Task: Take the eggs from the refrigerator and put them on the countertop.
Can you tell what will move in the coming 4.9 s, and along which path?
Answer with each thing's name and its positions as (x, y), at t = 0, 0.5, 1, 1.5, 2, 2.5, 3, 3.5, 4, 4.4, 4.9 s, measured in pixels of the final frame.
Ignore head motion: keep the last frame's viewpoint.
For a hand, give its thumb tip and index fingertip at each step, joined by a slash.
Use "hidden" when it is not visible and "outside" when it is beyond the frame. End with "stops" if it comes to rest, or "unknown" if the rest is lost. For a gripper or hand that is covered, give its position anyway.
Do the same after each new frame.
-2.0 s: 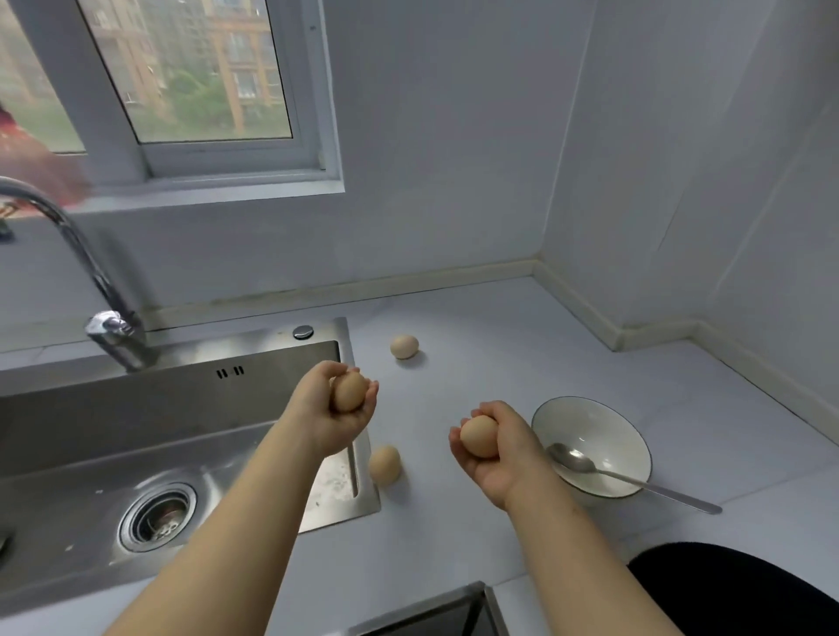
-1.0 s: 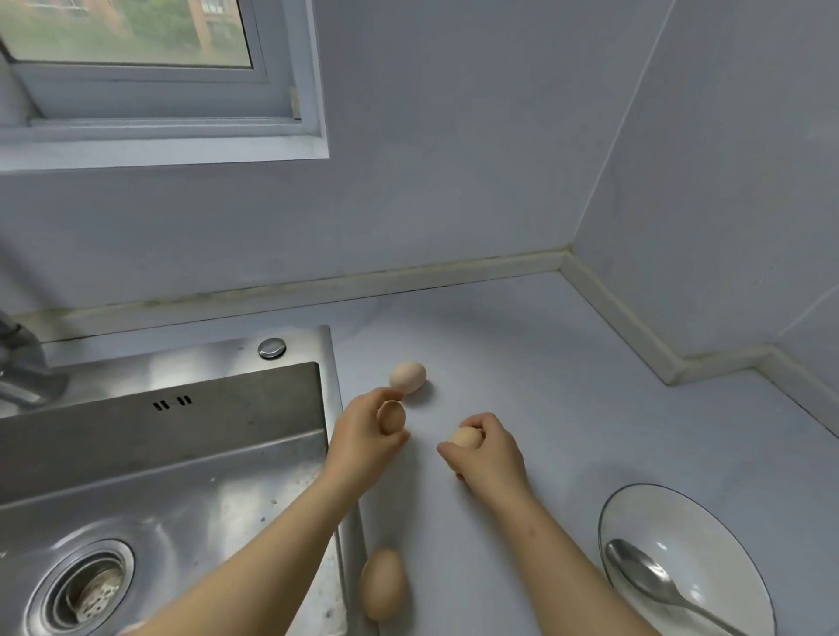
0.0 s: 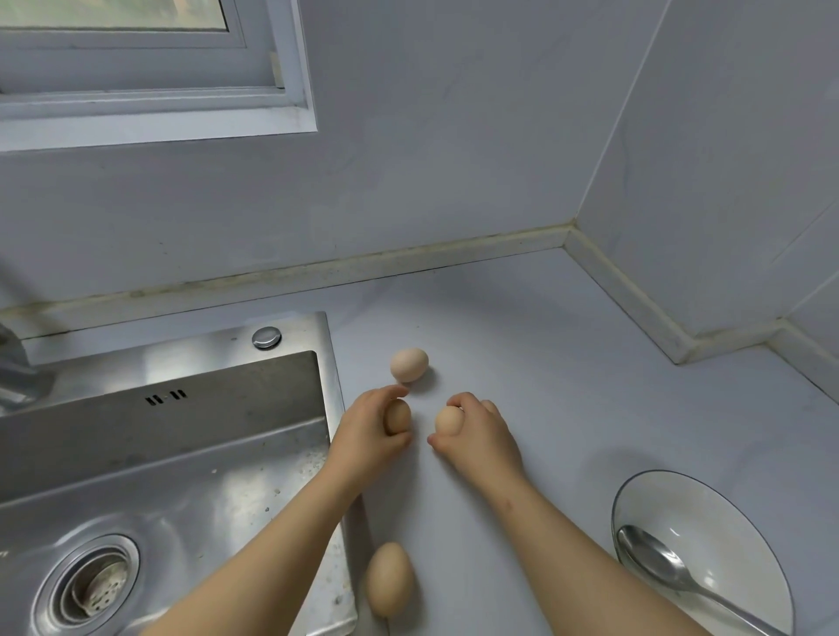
tan egg: (389, 580) (389, 580) (389, 580) (396, 567) (450, 388) (469, 376) (466, 377) (447, 373) stops
left hand: (404, 426)/(406, 381) (409, 423)/(403, 379) (398, 435)/(392, 410) (396, 614)/(423, 540) (472, 397)/(446, 345) (480, 383)/(472, 336) (474, 386)/(470, 340) (413, 367)/(385, 318) (427, 399)/(390, 343) (432, 413)/(412, 360) (626, 557)/(627, 468)
right hand: (433, 430)/(446, 403) (435, 435)/(454, 390) (456, 455)/(482, 404) (442, 483)/(465, 439) (492, 442)/(506, 414) (506, 410)/(512, 390) (505, 412)/(511, 392) (493, 409)/(501, 387) (491, 420)/(503, 395) (498, 430)/(514, 400) (696, 603)/(739, 559)

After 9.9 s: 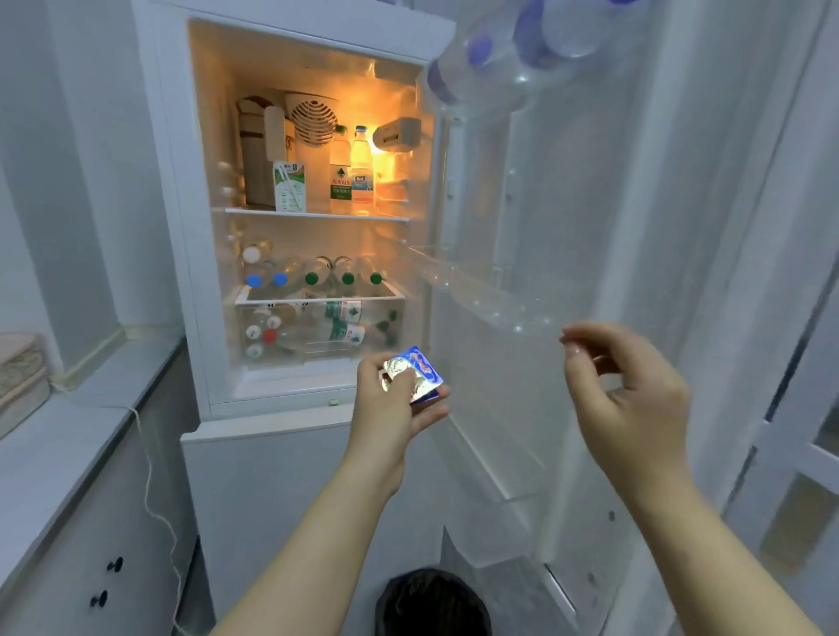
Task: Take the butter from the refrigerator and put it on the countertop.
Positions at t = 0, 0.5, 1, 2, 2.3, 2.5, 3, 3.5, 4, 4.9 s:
blue and gold butter packet: (458, 362) (498, 363) (249, 332) (91, 267) (114, 264) (101, 267) outside hidden hidden hidden
blue and gold butter packet: (410, 374) (496, 333) (204, 289) (63, 244) (90, 240) (78, 243) outside hidden hidden hidden
white refrigerator door: (557, 302) (545, 290) (407, 247) (292, 193) (286, 197) (272, 200) (162, 250) hidden hidden hidden
left hand: (407, 372)/(410, 354) (476, 324)/(481, 291) (194, 274)/(222, 274) (62, 238)/(72, 239) (91, 235)/(95, 236) (76, 238)/(84, 238) outside unknown
right hand: (575, 339)/(556, 334) (692, 299)/(720, 227) (334, 322)/(323, 257) (168, 269)/(149, 239) (180, 282)/(154, 241) (161, 267)/(142, 231) outside unknown

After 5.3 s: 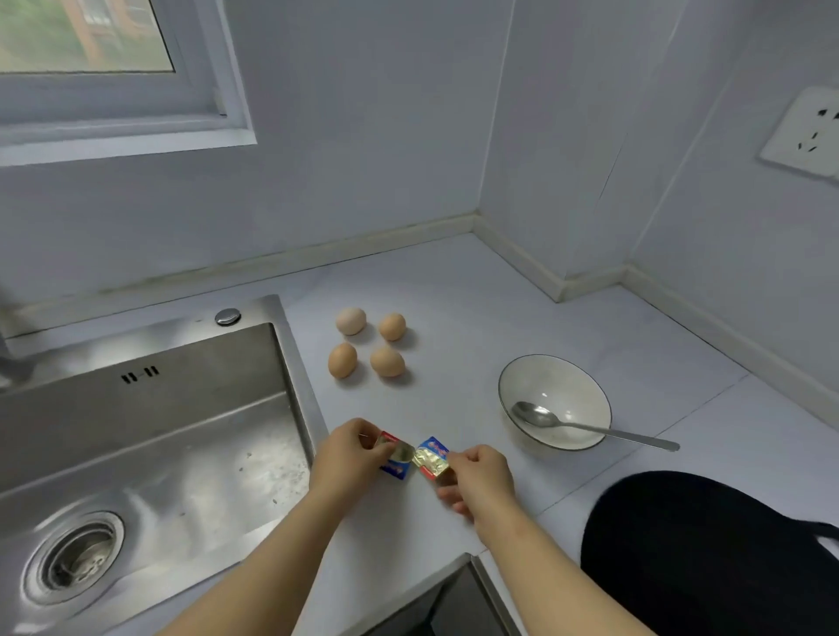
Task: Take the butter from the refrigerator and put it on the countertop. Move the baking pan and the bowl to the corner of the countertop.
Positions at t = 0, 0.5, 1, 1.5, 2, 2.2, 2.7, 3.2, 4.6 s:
blue and gold butter packet: (396, 455) (381, 447) stops
round black baking pan: (714, 561) (714, 561) (714, 561) (714, 561) (714, 561) (714, 561) (714, 561) outside outside
left hand: (388, 440)/(384, 438) (374, 429)/(371, 431) (371, 421)/(353, 405) (505, 409)/(482, 383) (526, 416)/(520, 401) (530, 402)/(507, 402) (619, 517)/(602, 510) (650, 521)/(622, 530) (817, 351)/(828, 345)
right hand: (453, 453)/(455, 464) (456, 455)/(452, 464) (466, 463)/(464, 471) (568, 477)/(560, 482) (588, 452)/(592, 447) (592, 469)/(586, 452) (739, 575)/(727, 553) outside outside

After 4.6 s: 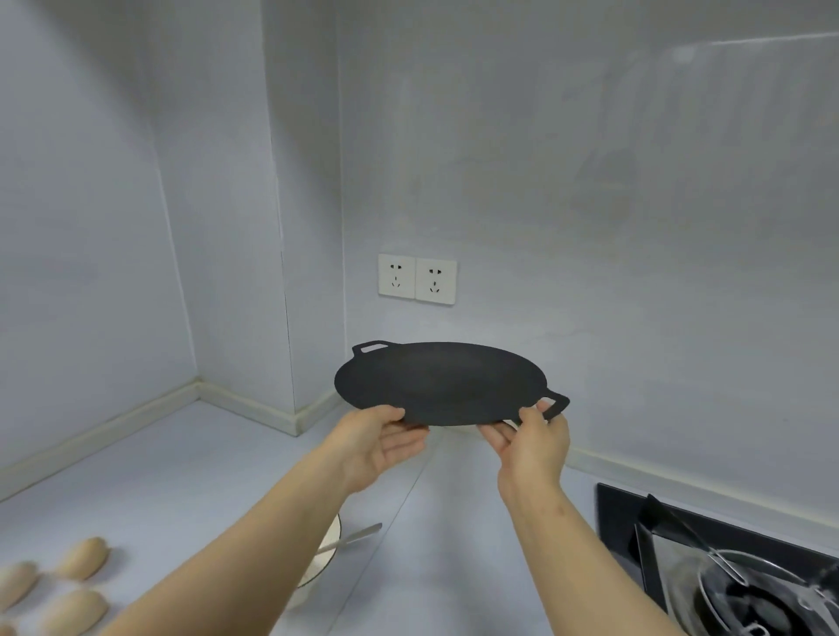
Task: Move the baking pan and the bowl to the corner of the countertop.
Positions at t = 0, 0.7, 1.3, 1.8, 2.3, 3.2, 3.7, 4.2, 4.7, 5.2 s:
round black baking pan: (442, 382) (381, 430) (379, 455) (381, 462) stops
white bowl with spoon: (319, 551) (319, 551) (319, 551) (319, 551) (319, 551) (319, 551) (290, 548) (451, 466) (531, 469) (532, 467)
left hand: (401, 415)/(410, 408) (307, 439)/(318, 431) (316, 477)/(312, 481) (327, 478)/(302, 484) (356, 498)/(336, 456) (298, 500)/(271, 465) (236, 574)/(248, 554) (413, 474)/(419, 470) (496, 468)/(502, 465) (498, 465)/(505, 462)
right hand: (516, 410)/(522, 386) (443, 458)/(437, 440) (439, 497)/(443, 485) (447, 495)/(469, 488) (455, 495)/(461, 499) (370, 565)/(374, 540) (310, 572)/(311, 543) (471, 474)/(469, 469) (554, 492)/(544, 474) (551, 489)/(547, 467)

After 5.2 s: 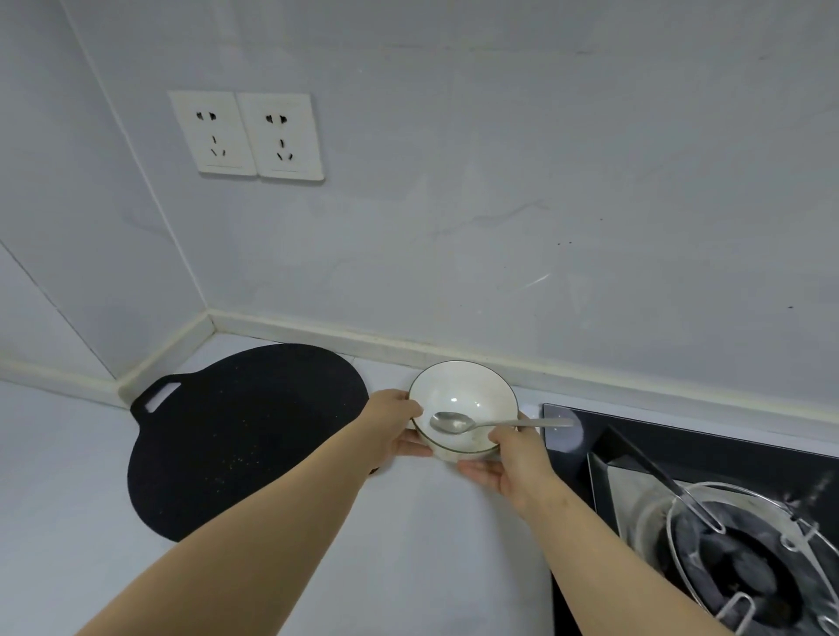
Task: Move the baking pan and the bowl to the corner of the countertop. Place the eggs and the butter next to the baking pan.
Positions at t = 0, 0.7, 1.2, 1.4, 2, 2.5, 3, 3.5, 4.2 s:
darker brown egg: outside outside outside outside outside outside outside outside (267, 578)
light brown egg: outside outside outside outside outside outside outside outside (352, 564)
left hand: (417, 416)/(427, 407) (430, 405)/(439, 396) (414, 403)/(397, 386) (316, 442)/(325, 427) outside outside outside outside (295, 594)/(287, 513)
right hand: (487, 441)/(481, 409) (496, 435)/(490, 410) (479, 440)/(487, 463) (403, 477)/(408, 493) outside outside outside outside (327, 585)/(342, 542)

